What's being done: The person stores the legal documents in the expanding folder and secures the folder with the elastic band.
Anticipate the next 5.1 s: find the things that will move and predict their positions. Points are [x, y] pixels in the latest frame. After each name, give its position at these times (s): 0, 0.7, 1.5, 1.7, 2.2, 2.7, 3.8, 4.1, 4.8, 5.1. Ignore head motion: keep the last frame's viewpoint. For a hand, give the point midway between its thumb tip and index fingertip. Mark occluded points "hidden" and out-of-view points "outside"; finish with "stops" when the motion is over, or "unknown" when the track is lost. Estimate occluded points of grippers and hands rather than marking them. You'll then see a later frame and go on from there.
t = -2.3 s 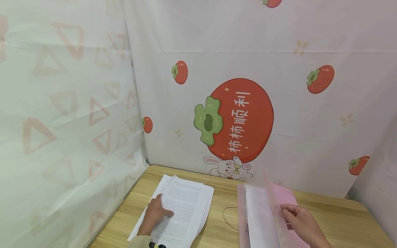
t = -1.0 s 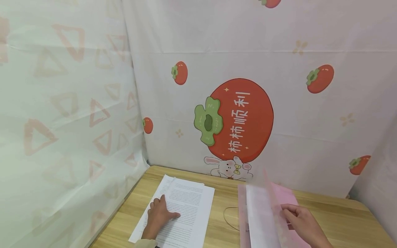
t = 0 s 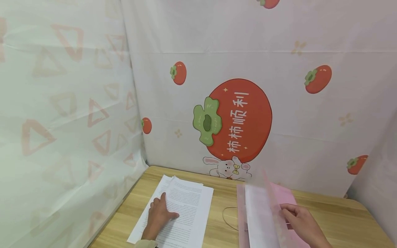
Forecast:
stack of printed white documents: [183, 216] [181, 216] [185, 216] [186, 216] [188, 217] [192, 216] [209, 216] [215, 217] [223, 217] [227, 216]
left hand: [170, 206] [166, 204] [167, 206] [167, 206] [170, 208] [172, 206] [188, 208] [195, 210] [203, 208] [207, 207]

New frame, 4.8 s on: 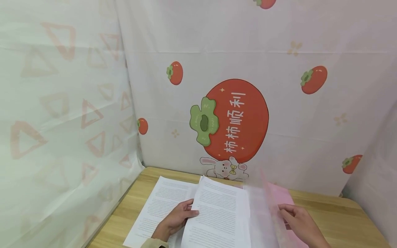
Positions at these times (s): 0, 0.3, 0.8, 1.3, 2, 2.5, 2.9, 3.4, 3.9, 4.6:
stack of printed white documents: [220, 218] [224, 217] [228, 214] [232, 213] [236, 213] [240, 213] [245, 215] [251, 216] [251, 218] [255, 217]
left hand: [200, 209] [204, 208] [209, 203] [212, 199] [215, 199] [219, 201] [225, 202] [232, 207] [234, 210] [239, 210]

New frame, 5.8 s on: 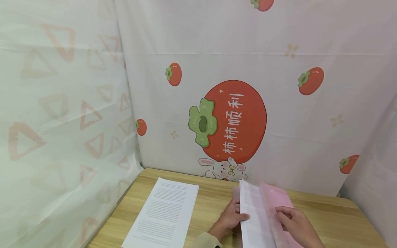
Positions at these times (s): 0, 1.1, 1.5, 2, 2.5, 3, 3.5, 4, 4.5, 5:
stack of printed white documents: [260, 218] [260, 220] [259, 220] [249, 220] stops
left hand: [248, 212] [255, 216] [250, 217] [238, 223] [215, 220] [174, 209] [148, 213] [150, 219] stops
right hand: [276, 213] [273, 214] [268, 214] [263, 217] [260, 219] [258, 222] [257, 223] stops

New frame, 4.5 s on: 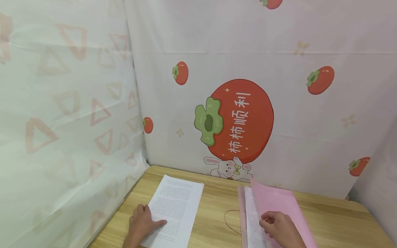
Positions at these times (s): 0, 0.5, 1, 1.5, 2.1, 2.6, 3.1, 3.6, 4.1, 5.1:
stack of printed white documents: [169, 211] [170, 211] [170, 211] [171, 212] [172, 211] [172, 210] [172, 210] [171, 212] [171, 215] [180, 216]

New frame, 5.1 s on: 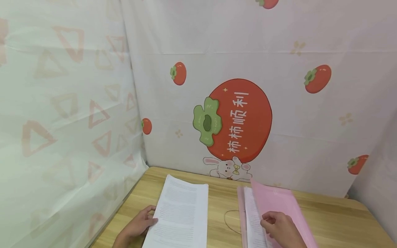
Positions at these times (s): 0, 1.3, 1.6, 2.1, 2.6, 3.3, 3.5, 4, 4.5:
stack of printed white documents: [180, 216] [207, 217] [213, 217] [221, 218] [227, 218] [237, 216] [239, 216] stops
left hand: [158, 218] [184, 218] [189, 218] [197, 218] [204, 216] [214, 211] stops

